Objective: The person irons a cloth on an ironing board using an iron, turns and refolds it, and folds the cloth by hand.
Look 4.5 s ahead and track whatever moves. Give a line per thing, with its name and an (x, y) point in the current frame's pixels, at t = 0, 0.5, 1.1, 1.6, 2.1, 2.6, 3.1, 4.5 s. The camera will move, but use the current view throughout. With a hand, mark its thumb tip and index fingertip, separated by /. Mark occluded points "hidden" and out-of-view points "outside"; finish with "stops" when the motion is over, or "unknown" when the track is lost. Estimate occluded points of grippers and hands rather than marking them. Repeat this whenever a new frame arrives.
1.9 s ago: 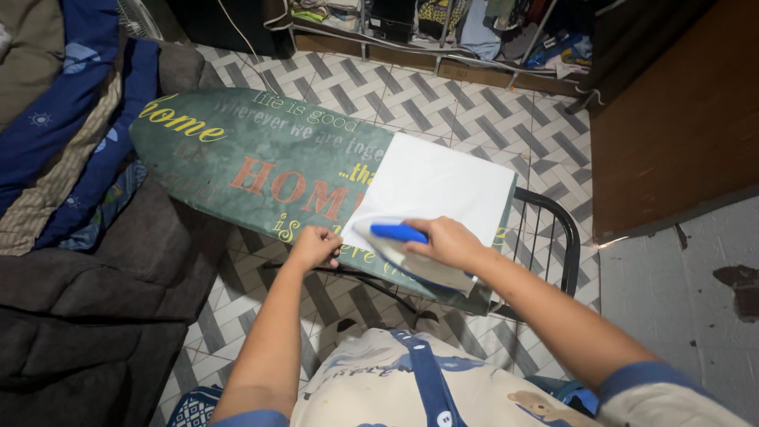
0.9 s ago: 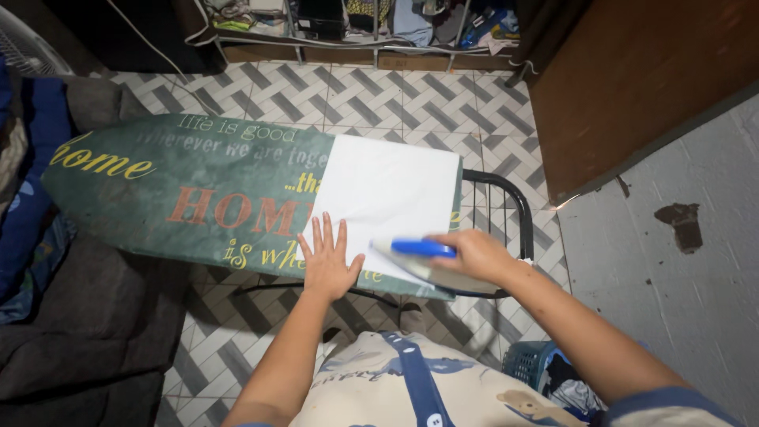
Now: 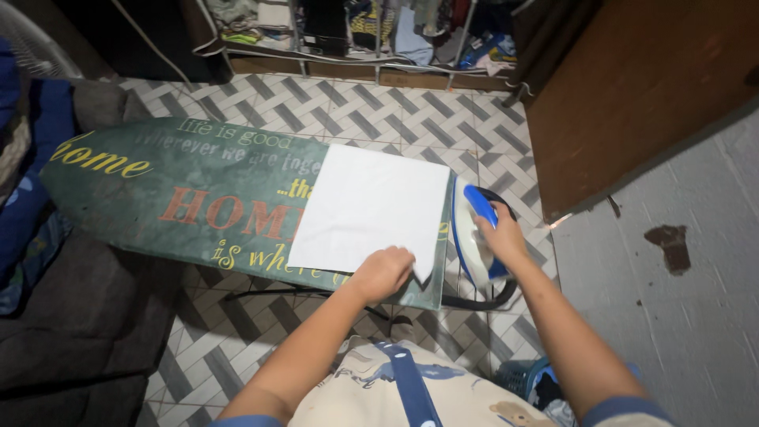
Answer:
blue and white iron: (477, 231) (476, 228) (476, 228) (476, 228) (476, 228) (476, 228) (467, 206) (505, 182)
white cloth: (371, 213) (358, 196) (309, 94) (313, 189) (303, 206) stops
left hand: (408, 271)/(411, 264) (353, 186)/(354, 181) (148, 66)/(152, 58) (187, 220)/(195, 218) (193, 229)/(188, 216) (366, 256)/(358, 218) (396, 245)/(387, 208) (429, 239)/(423, 202)
right hand: (477, 218)/(493, 200) (418, 193)/(400, 174) (465, 106)/(464, 96) (414, 254)/(407, 248) (408, 249)/(410, 245) (438, 212)/(441, 194) (468, 204)/(481, 185) (512, 178)/(525, 152)

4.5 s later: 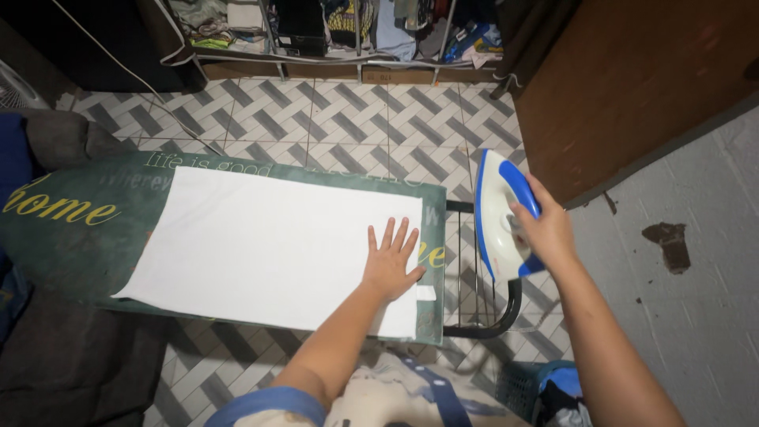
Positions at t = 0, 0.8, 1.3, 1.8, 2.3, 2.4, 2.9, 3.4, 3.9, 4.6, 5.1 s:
blue and white iron: (506, 216) (272, 247) (245, 212) (234, 197) (227, 192) (224, 187) (244, 179) (211, 264) (210, 239) (201, 285) (198, 286)
left hand: (425, 271)/(415, 229) (219, 267)/(191, 245) (177, 219)/(154, 211) (180, 216)/(173, 220) (181, 216)/(174, 220) (181, 217)/(174, 221) (183, 218)/(175, 223) (163, 247)/(153, 254) (156, 247)/(151, 253) stops
right hand: (513, 207)/(525, 177) (277, 239)/(270, 220) (252, 214)/(249, 195) (238, 186)/(246, 172) (231, 193)/(236, 174) (228, 171)/(243, 161) (252, 165)/(258, 148) (222, 260)/(223, 238) (210, 236)/(218, 218) (202, 286)/(205, 257) (194, 286)/(200, 257)

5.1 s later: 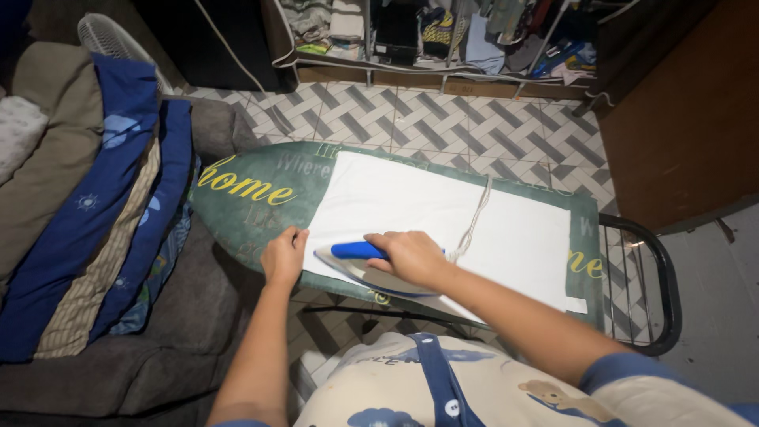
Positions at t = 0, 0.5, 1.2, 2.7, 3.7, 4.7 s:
blue and white iron: (377, 266) (475, 245) (523, 295) (625, 261) stops
white cloth: (436, 234) (436, 234) (436, 234) (426, 242) (566, 41) (486, 229)
left hand: (306, 232)/(300, 238) (355, 226)/(348, 207) (383, 240)/(364, 212) (538, 292)/(530, 285) outside (434, 200)/(423, 189)
right hand: (367, 266)/(366, 240) (470, 231)/(475, 211) (524, 301)/(514, 270) (575, 272)/(573, 231) unknown

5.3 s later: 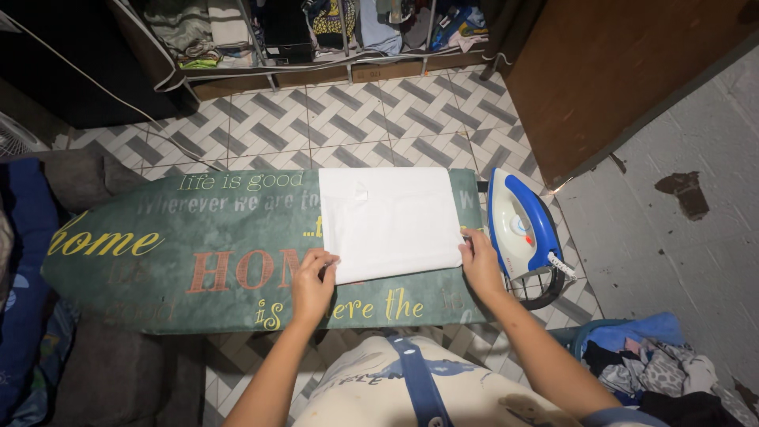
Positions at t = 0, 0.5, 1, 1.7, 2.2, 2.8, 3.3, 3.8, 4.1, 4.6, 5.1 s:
white cloth: (391, 222) (391, 227) (385, 237) (385, 237) (383, 236) (388, 234) stops
left hand: (331, 268)/(334, 261) (331, 279)/(331, 268) (367, 273)/(370, 253) (345, 258)/(336, 230) (320, 240)/(318, 237) (379, 282)/(366, 248) (346, 324)/(350, 287) (330, 306)/(338, 291) (334, 302)/(314, 304) (338, 324)/(321, 316) (380, 278)/(373, 247)
right hand: (462, 247)/(467, 232) (463, 264)/(471, 252) (431, 265)/(424, 246) (441, 237)/(441, 220) (440, 211)/(439, 210) (397, 275)/(396, 242) (455, 309)/(445, 266) (480, 265)/(475, 263) (469, 279)/(472, 267) (475, 294)/(477, 280) (406, 272)/(400, 245)

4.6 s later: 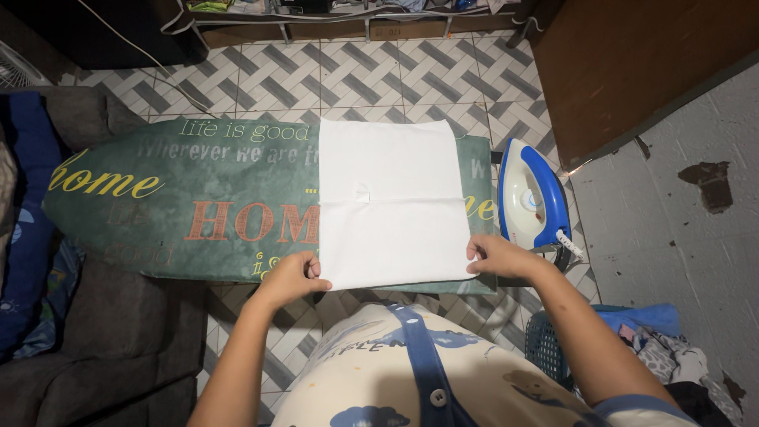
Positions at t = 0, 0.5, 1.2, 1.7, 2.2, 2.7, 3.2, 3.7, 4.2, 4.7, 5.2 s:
left hand: (329, 286)/(313, 277) (375, 246)/(371, 213) (320, 205)/(317, 202) (366, 235)/(364, 210) (311, 258)/(309, 227) (320, 231)/(328, 215) (320, 223)/(324, 213) (332, 214)/(320, 208) (339, 227)/(323, 210) (332, 236)/(341, 209) (332, 239)/(332, 203)
right hand: (470, 270)/(474, 257) (403, 242)/(399, 214) (452, 191)/(451, 192) (386, 240)/(381, 211) (465, 228)/(461, 199) (460, 222)/(445, 213) (458, 213)/(453, 209) (460, 219)/(471, 207) (460, 234)/(472, 226) (469, 226)/(463, 212) (471, 225)/(466, 203)

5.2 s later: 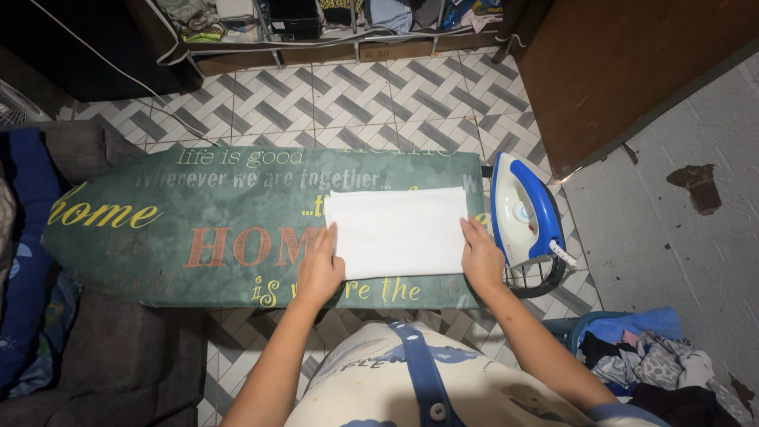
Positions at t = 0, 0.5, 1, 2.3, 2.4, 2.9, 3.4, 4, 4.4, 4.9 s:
white cloth: (397, 232) (400, 232) (398, 234) (384, 172) (386, 209) (386, 228) (386, 228) (386, 228) (386, 228) (395, 233)
left hand: (334, 257)/(332, 220) (385, 246)/(373, 209) (336, 203)/(327, 191) (313, 207)/(317, 200) (320, 245)/(322, 240) (377, 230)/(380, 209) (345, 227)/(322, 200) (339, 211)/(315, 185) (450, 271)/(449, 243) (470, 281)/(478, 268)
right hand: (470, 236)/(464, 215) (404, 236)/(405, 205) (456, 197)/(458, 187) (455, 213)/(449, 201) (451, 245)/(445, 237) (393, 234)/(387, 214) (418, 221)/(435, 191) (430, 207)/(445, 179) (451, 187)/(453, 178) (467, 205)/(467, 187)

